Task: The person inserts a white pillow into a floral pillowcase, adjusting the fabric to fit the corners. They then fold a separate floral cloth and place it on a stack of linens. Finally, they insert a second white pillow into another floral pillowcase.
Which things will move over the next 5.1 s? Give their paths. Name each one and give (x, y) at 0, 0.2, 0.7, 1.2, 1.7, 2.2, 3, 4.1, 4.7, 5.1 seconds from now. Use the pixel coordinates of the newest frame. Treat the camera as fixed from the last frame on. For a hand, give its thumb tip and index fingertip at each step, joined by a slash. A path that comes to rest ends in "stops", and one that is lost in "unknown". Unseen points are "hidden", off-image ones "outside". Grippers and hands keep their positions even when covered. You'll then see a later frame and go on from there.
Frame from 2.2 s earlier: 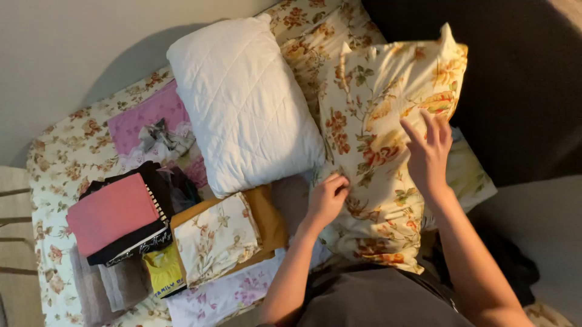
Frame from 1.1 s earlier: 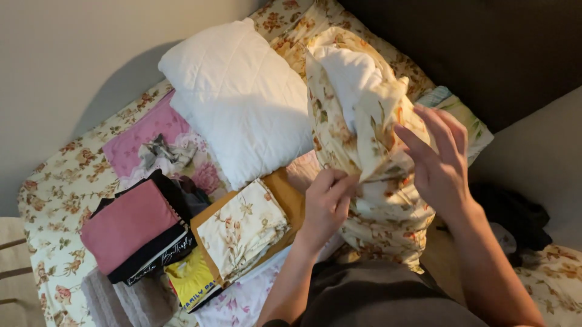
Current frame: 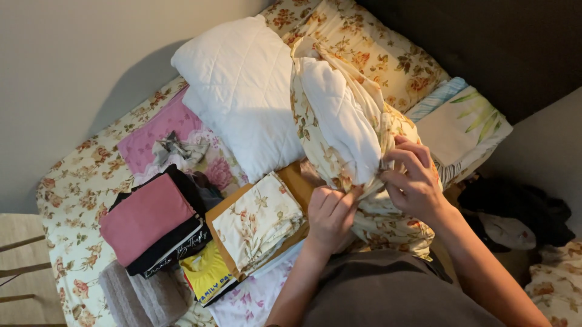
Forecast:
floral pillowcase: (382, 182) (379, 187) (380, 188) (381, 186) (381, 190) (371, 198) (393, 195) (381, 197) (390, 202) (394, 205)
white quilted pillow: (341, 118) (346, 114) (343, 115) (350, 106) (343, 116) (359, 124) (416, 109) (420, 134) (457, 165) (461, 164)
left hand: (354, 192)/(357, 190) (367, 195)/(339, 169) (328, 171)/(327, 158) (324, 160)/(340, 156) (337, 158)/(314, 151) (313, 147)/(313, 137) (327, 141)/(345, 140) (285, 141)/(299, 129) (325, 137)/(324, 128) (348, 134)/(345, 126)
right hand: (391, 168)/(384, 175) (393, 169)/(387, 178) (376, 179)/(375, 166) (382, 160)/(389, 150) (394, 155)/(399, 148) (415, 157)/(419, 151) (491, 133)/(496, 129) (501, 133)/(548, 110) (397, 167)/(408, 169) (398, 162)/(409, 162)

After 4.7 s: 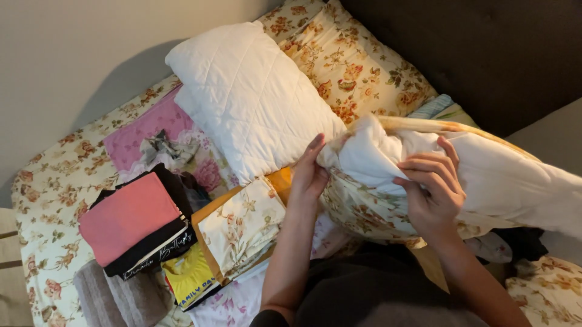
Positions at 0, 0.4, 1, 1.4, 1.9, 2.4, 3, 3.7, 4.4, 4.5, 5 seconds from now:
floral pillowcase: (382, 207) (386, 210) (387, 207) (379, 192) (378, 195) (391, 196) (377, 189) (375, 199) (368, 204) (367, 204) (358, 201)
white quilted pillow: (446, 173) (450, 172) (439, 150) (397, 114) (370, 113) (371, 117) (307, 132) (303, 140) (299, 139) (298, 140) (310, 114)
left hand: (320, 143)/(319, 135) (343, 141)/(340, 133) (387, 194)/(376, 177) (331, 163)/(338, 161) (375, 184)/(376, 157) (383, 194)/(373, 166) (326, 157)/(325, 149) (308, 157)/(292, 145) (338, 171)/(292, 162) (349, 181)/(306, 171) (324, 126)/(310, 137)
right hand: (390, 172)/(401, 174) (391, 167)/(402, 167) (368, 139)/(378, 137) (381, 167)/(386, 151) (379, 171)/(369, 169) (404, 157)/(412, 163) (379, 184)/(378, 172) (383, 167)/(379, 140) (367, 173)/(361, 164) (369, 170)/(361, 162) (360, 187)/(364, 183)

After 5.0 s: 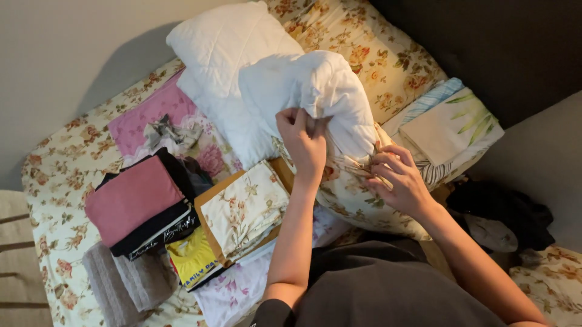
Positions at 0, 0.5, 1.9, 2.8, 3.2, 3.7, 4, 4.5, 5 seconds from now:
floral pillowcase: (364, 191) (370, 186) (374, 190) (383, 190) (382, 195) (377, 198) (378, 201) (375, 203) (374, 199)
white quilted pillow: (314, 100) (339, 104) (383, 95) (416, 97) (406, 92) (387, 90) (388, 97) (413, 105) (381, 101)
left hand: (328, 113)/(314, 125) (356, 174)/(352, 165) (325, 147)/(318, 154) (356, 142)/(367, 148) (361, 144)/(333, 137) (359, 166)/(356, 153) (367, 172)/(359, 174) (343, 172)/(328, 164) (364, 180)/(353, 168)
right hand: (366, 176)/(371, 172) (388, 158)/(386, 153) (388, 172)/(397, 156) (393, 165)/(396, 170) (424, 165)/(412, 153) (427, 135)/(404, 135) (365, 155)/(393, 135) (416, 150)/(417, 142) (391, 153)/(404, 137)

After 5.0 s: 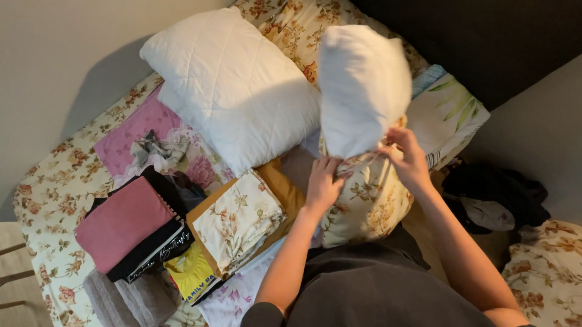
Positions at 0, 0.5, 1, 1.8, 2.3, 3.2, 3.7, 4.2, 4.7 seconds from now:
floral pillowcase: (366, 195) (361, 195) (363, 200) (380, 191) (401, 190) (376, 214) (387, 217) (408, 220) (404, 215)
white quilted pillow: (364, 95) (335, 100) (328, 106) (350, 97) (323, 107) (301, 109) (305, 100) (303, 93) (324, 63)
left hand: (354, 176)/(343, 166) (340, 181)/(333, 179) (347, 186)/(352, 174) (365, 171)/(366, 157) (359, 138)/(346, 140) (277, 128)/(271, 129) (403, 214)/(384, 195) (364, 165)/(375, 173) (375, 115)/(380, 136)
right hand: (378, 148)/(390, 131) (371, 152)/(365, 141) (357, 183)/(357, 179) (401, 138)/(393, 144) (357, 189)/(350, 188) (379, 200)/(387, 184) (398, 173)/(397, 176) (417, 162)/(412, 140) (409, 141)/(411, 125)

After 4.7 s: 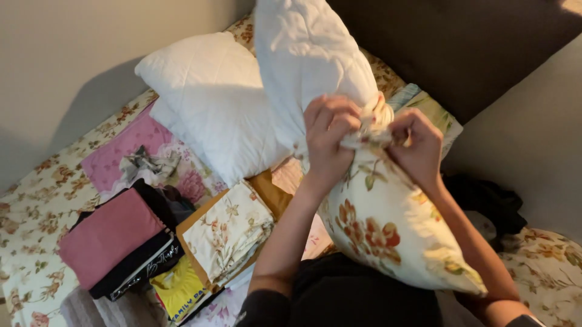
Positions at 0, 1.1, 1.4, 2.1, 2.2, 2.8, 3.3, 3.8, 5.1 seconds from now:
floral pillowcase: (387, 209) (369, 216) (367, 212) (364, 204) (363, 205) (364, 198) (372, 161) (392, 162) (354, 125)
white quilted pillow: (309, 73) (321, 100) (322, 95) (316, 98) (316, 99) (323, 89) (334, 73) (347, 88) (315, 97)
left hand: (355, 114)/(361, 132) (339, 202)/(351, 166) (344, 188)/(356, 169) (362, 212)/(347, 167) (358, 213)/(344, 179) (373, 197)/(358, 180) (313, 150)/(308, 129) (351, 187)/(328, 133) (320, 156)/(316, 153)
right hand: (388, 145)/(388, 129) (384, 217)/(369, 162) (371, 189)/(380, 174) (378, 190)/(376, 139) (393, 203)/(383, 158) (387, 180)/(399, 181) (418, 127)/(426, 121) (446, 121)/(452, 112) (349, 130)/(360, 93)

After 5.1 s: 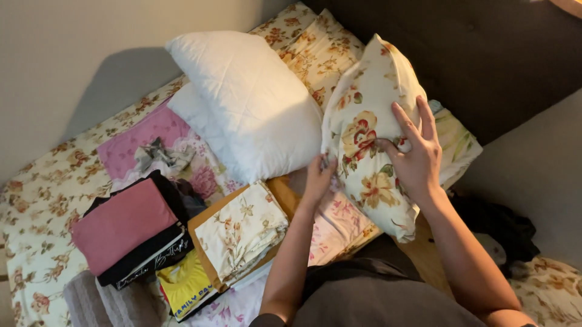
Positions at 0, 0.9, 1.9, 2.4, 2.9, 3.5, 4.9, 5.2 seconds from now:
floral pillowcase: (377, 136) (376, 109) (350, 95) (388, 104) (392, 108) (402, 108) (392, 184) (398, 176)
white quilted pillow: (341, 104) (331, 127) hidden hidden hidden (348, 130) (436, 103) (436, 103)
left hand: (337, 163)/(333, 159) (349, 157)/(318, 134) (325, 144)/(305, 134) (354, 155)/(332, 141) (342, 142)/(322, 107) (397, 217)/(389, 173) (386, 154)/(393, 144) (379, 134)/(371, 115)
right hand: (376, 141)/(394, 106) (435, 117)/(447, 98) (372, 161)/(370, 149) (424, 173)/(420, 169) (391, 167)/(402, 160) (426, 172)/(420, 156) (419, 174)/(424, 157) (409, 191)/(397, 169)

